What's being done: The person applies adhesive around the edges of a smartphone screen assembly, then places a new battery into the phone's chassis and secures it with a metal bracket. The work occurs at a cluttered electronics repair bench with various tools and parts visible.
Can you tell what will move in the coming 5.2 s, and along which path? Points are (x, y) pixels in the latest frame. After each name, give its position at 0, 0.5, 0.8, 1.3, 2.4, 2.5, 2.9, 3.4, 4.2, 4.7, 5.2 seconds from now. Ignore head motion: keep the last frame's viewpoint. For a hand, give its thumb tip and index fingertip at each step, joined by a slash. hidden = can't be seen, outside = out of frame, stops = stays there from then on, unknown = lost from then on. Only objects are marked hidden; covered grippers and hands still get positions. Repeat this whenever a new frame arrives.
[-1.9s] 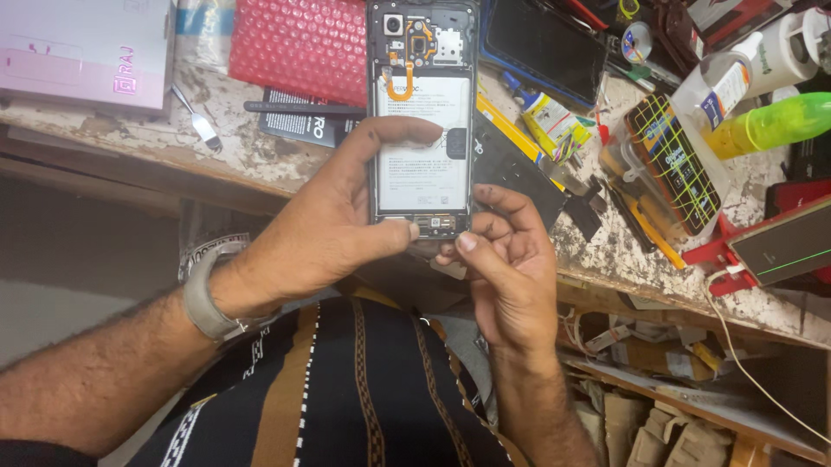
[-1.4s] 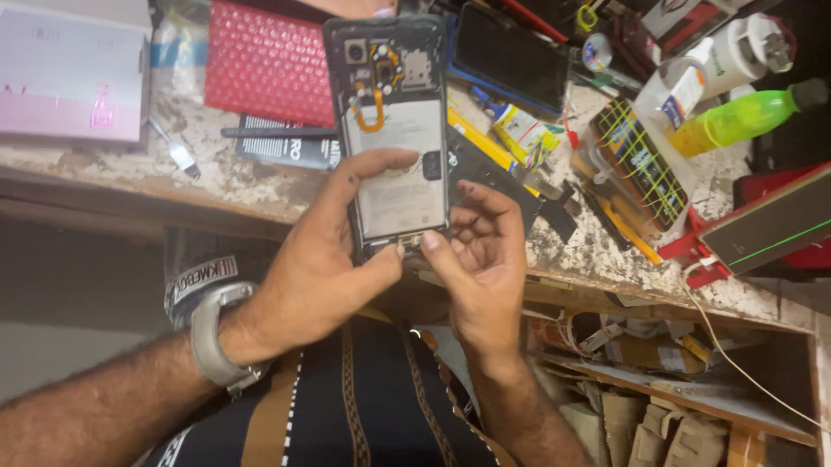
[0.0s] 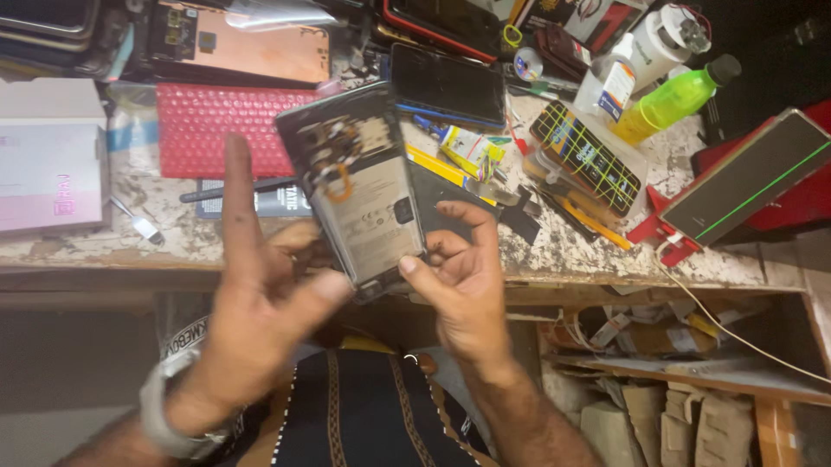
opened smartphone with exposed battery: (358, 185) (350, 316) (334, 304) (337, 305) (319, 294) (319, 297) (317, 293) (317, 290) (319, 286) (314, 292) (313, 289)
small silver precision screwdriver: hidden hidden hidden hidden hidden hidden hidden hidden (559, 250) (557, 268) (547, 278)
left hand: (338, 286)/(250, 148) (363, 296)/(374, 281) (350, 300)/(373, 257) (362, 258)/(375, 247) (332, 236)/(348, 221) (331, 236)/(347, 211) (327, 232)/(342, 199) (329, 224)/(332, 171) (321, 238)/(318, 162) (317, 238)/(321, 183) (314, 235)/(318, 183)
right hand: (409, 260)/(446, 204) (412, 274)/(409, 201) (395, 262)/(407, 187) (389, 269)/(411, 205) (552, 216)/(558, 206) (532, 203)/(538, 191) (497, 176)/(508, 173) (593, 178)/(602, 174) (572, 247)/(577, 237) (544, 271)/(546, 255) (548, 295)/(522, 257)

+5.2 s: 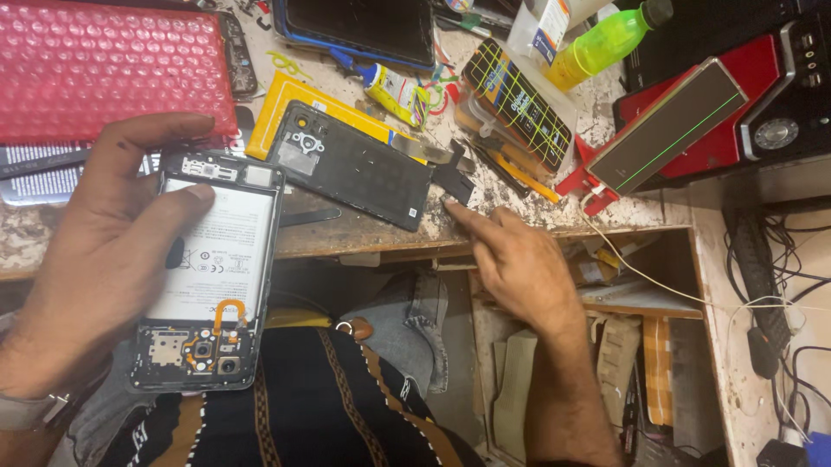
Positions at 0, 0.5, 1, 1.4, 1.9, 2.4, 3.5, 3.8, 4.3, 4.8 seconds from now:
small silver precision screwdriver: (483, 228) (486, 231) (488, 202) (437, 176) (412, 172) (415, 166) (304, 185) (300, 190) (330, 189) (328, 214)
left hand: (202, 203)/(197, 133) (205, 202)/(196, 128) (202, 204)/(196, 133) (201, 199)/(205, 150) (203, 201)/(207, 146) (193, 202)/(191, 135) (212, 192)/(221, 176) (209, 190)/(219, 178) (202, 190)/(187, 127) (215, 192)/(214, 160)
right hand: (485, 246)/(458, 209) (488, 230)/(459, 202) (487, 214)/(493, 189) (436, 184)/(436, 167) (414, 180)/(415, 165) (414, 171)/(416, 157) (315, 195)/(314, 178) (311, 202)/(304, 185) (345, 202)/(340, 181) (340, 227)/(333, 214)

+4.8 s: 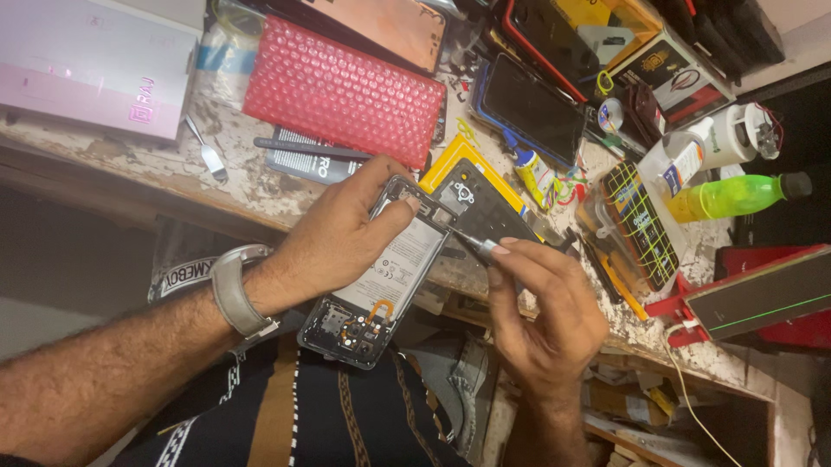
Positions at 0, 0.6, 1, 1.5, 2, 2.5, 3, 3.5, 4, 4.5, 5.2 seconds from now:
small silver precision screwdriver: (493, 250) (482, 248) (481, 238) (473, 228) (477, 223) (462, 219) (451, 216) (591, 254) (546, 261) (540, 251) (488, 233)
left hand: (412, 203)/(412, 179) (415, 208)/(415, 186) (413, 209)/(413, 185) (414, 206)/(413, 179) (414, 202)/(416, 174) (411, 202)/(413, 175) (410, 203)/(411, 170) (413, 215)/(419, 168) (402, 210)/(405, 136) (409, 208)/(425, 170) (422, 211)/(425, 205)
right hand: (494, 264)/(503, 253) (478, 261)/(479, 246) (488, 256)/(493, 233) (476, 241)/(512, 239) (479, 239)/(510, 227) (448, 240)/(457, 208) (445, 234)/(449, 208) (591, 258)/(605, 246) (541, 266)/(548, 256) (540, 259)/(554, 247) (487, 242)/(503, 228)

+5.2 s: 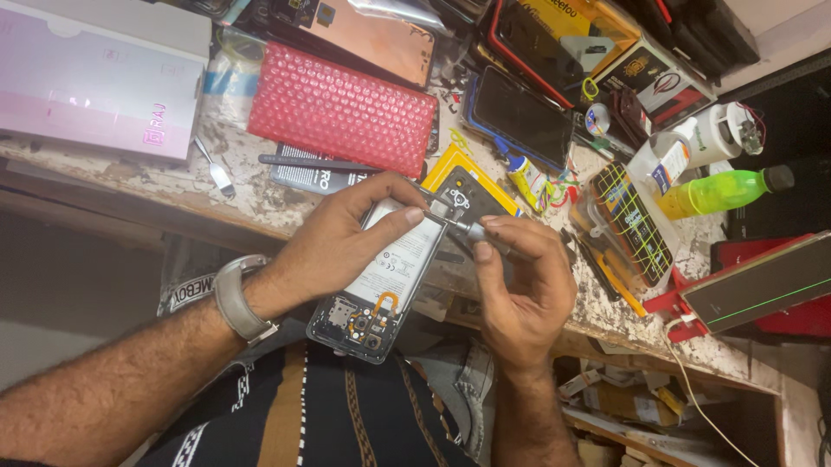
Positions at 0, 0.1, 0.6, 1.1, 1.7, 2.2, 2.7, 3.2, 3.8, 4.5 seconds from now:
small silver precision screwdriver: (483, 235) (482, 233) (475, 236) (473, 236) (530, 232) (471, 227) (461, 224) (451, 214) (449, 207) (435, 206)
left hand: (419, 216)/(422, 211) (418, 216)/(421, 212) (416, 214)/(418, 214) (416, 216)/(423, 203) (419, 245)/(409, 140) (411, 248)/(406, 147) (411, 248)/(410, 144) (408, 248)/(406, 146) (409, 248)/(406, 153) (415, 250)/(410, 147)
right hand: (482, 244)/(496, 229) (482, 245)/(493, 229) (477, 247)/(489, 231) (476, 249)/(489, 233) (526, 243)/(549, 223) (461, 231)/(475, 210) (452, 232)/(454, 214) (445, 225)/(469, 209) (448, 224)/(472, 205) (430, 215)/(434, 195)

